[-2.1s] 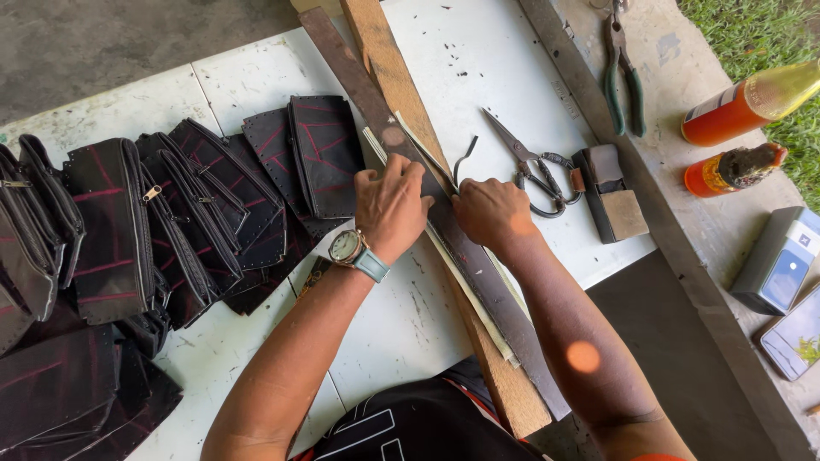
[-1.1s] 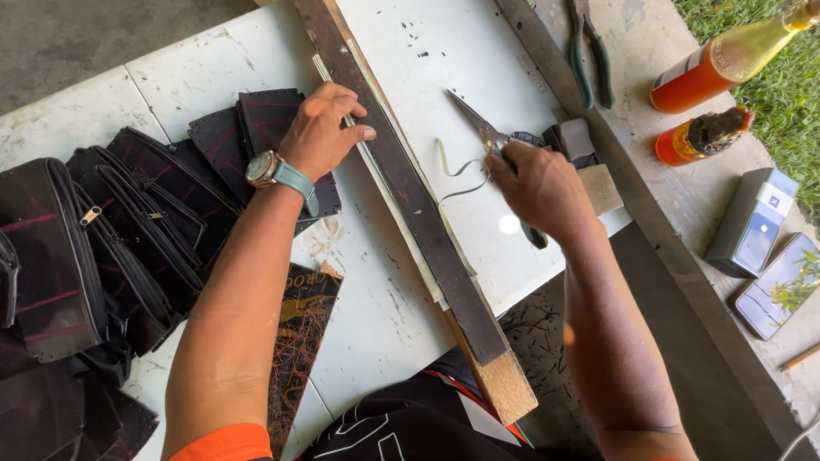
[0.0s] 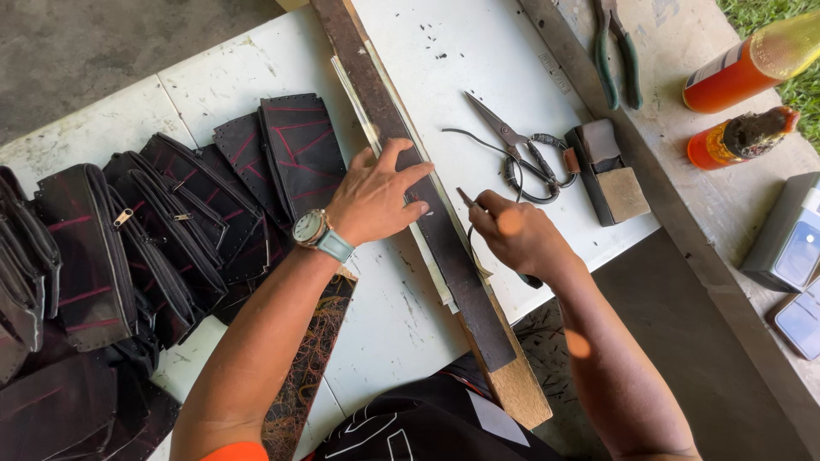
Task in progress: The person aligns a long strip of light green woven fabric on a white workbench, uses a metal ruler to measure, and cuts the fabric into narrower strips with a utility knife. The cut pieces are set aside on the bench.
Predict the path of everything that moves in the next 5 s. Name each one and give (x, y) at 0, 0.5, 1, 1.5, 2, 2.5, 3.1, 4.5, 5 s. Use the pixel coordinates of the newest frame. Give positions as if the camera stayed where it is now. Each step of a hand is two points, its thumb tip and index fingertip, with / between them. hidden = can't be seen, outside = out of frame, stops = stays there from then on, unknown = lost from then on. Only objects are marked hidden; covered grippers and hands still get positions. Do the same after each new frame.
long dark metal ruler: (418, 183) (422, 186) (419, 185) (415, 174) (406, 177) (404, 180) (412, 185) (414, 179) (407, 148)
teal utility knife: (497, 236) (526, 252) (581, 217) (461, 162) (419, 154) (415, 157) (445, 221) (512, 269) (619, 235)
long light green fabric strip: (404, 205) (404, 196) (401, 199) (400, 194) (396, 198) (393, 195) (394, 197) (391, 189) (394, 185)
thin black and green cut strip: (515, 173) (500, 208) (523, 167) stops
thin black and green cut strip: hidden (453, 208) (435, 112) (435, 112) (435, 112) (435, 112) (435, 112) (424, 150) (465, 153)
left hand: (424, 210)/(427, 166) (422, 207)/(432, 155) (424, 211)/(418, 115) (426, 221)/(393, 136) (422, 226)/(387, 136) (420, 227)/(386, 134) (421, 227)/(383, 136) (426, 230)/(391, 131) (423, 158)/(408, 121)
right hand: (470, 209)/(482, 216) (487, 245)/(503, 254) (550, 203)/(577, 197) (455, 162)/(471, 170) (418, 158)/(441, 169) (415, 164)/(439, 175) (448, 225)/(469, 235) (487, 281)/(509, 274) (582, 234)/(597, 232)

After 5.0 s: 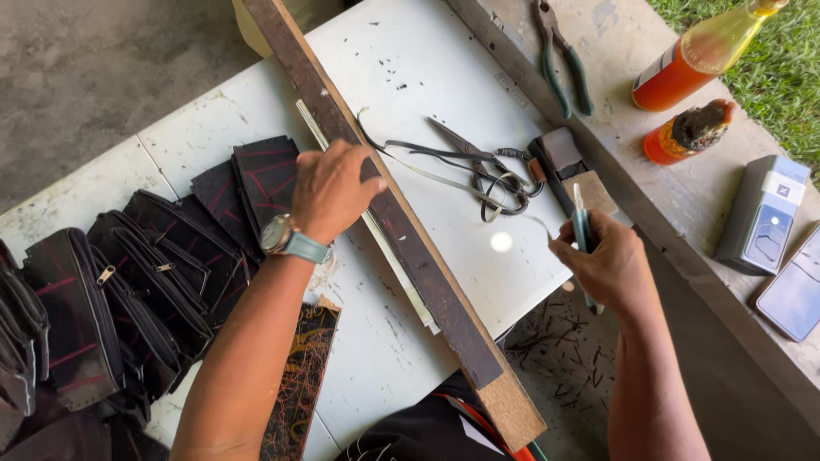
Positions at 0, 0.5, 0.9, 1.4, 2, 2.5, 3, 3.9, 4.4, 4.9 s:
teal utility knife: (584, 243) (574, 250) (595, 266) (533, 170) (528, 172) (552, 191) (522, 151) (543, 232) stops
thin black and green cut strip: (489, 187) (489, 187) (489, 187) (489, 187) (485, 181) (463, 197) (457, 172) (448, 158) (479, 188) (477, 199)
thin black and green cut strip: (436, 177) (433, 195) (419, 200) (419, 200) (427, 196) (441, 201) (450, 172) (446, 153) (461, 169) (457, 183)
black-handled scissors: (482, 164) (482, 164) (482, 164) (482, 164) (482, 164) (482, 164) (487, 124) stops
left hand: (387, 190)/(369, 156) (395, 113)/(398, 122) (330, 81)/(323, 88) (314, 92)/(306, 81) (411, 145)/(404, 139) (393, 144)/(397, 146) (412, 97)/(411, 98) (418, 111)/(424, 83) (381, 28)/(373, 5) (341, 118)/(332, 98)
right hand: (551, 245)/(566, 241) (554, 250)/(558, 244) (570, 262)/(579, 255) (518, 175)/(533, 149) (514, 184)/(527, 159) (529, 207)/(540, 186) (500, 157)/(521, 168) (468, 190)/(487, 160) (477, 243)/(491, 232) (499, 232)/(527, 208)

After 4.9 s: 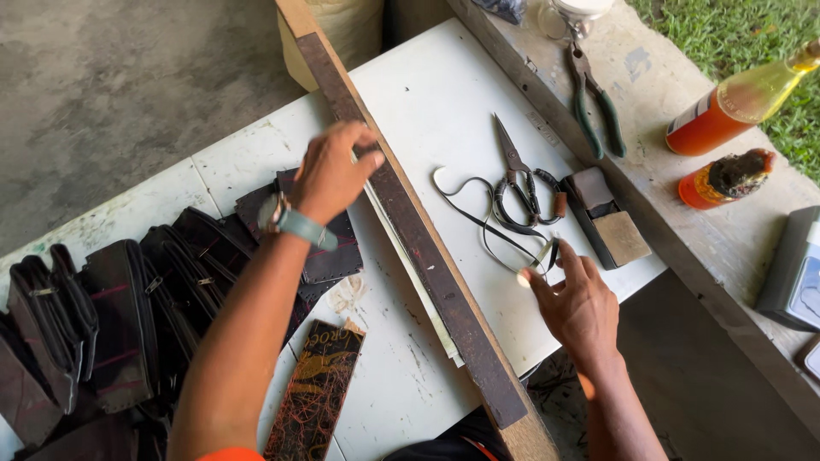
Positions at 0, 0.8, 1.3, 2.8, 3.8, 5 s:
long dark metal ruler: (410, 228) (407, 217) (406, 222) (417, 236) (477, 194) (393, 219)
long light green fabric strip: (402, 254) (396, 244) (390, 246) (400, 254) (405, 232) (387, 248)
thin black and green cut strip: (506, 237) (484, 234) stops
thin black and green cut strip: (487, 220) (478, 246) stops
left hand: (379, 155)/(372, 137) (410, 275)/(375, 235) (418, 316)/(392, 273) (427, 345)/(415, 320) (439, 277)/(417, 229) (381, 196)/(354, 165)
right hand: (529, 273)/(558, 249) (486, 432)/(507, 371) (478, 430)/(491, 360) (488, 429)/(487, 366) (610, 338)/(592, 286) (472, 418)/(482, 341)

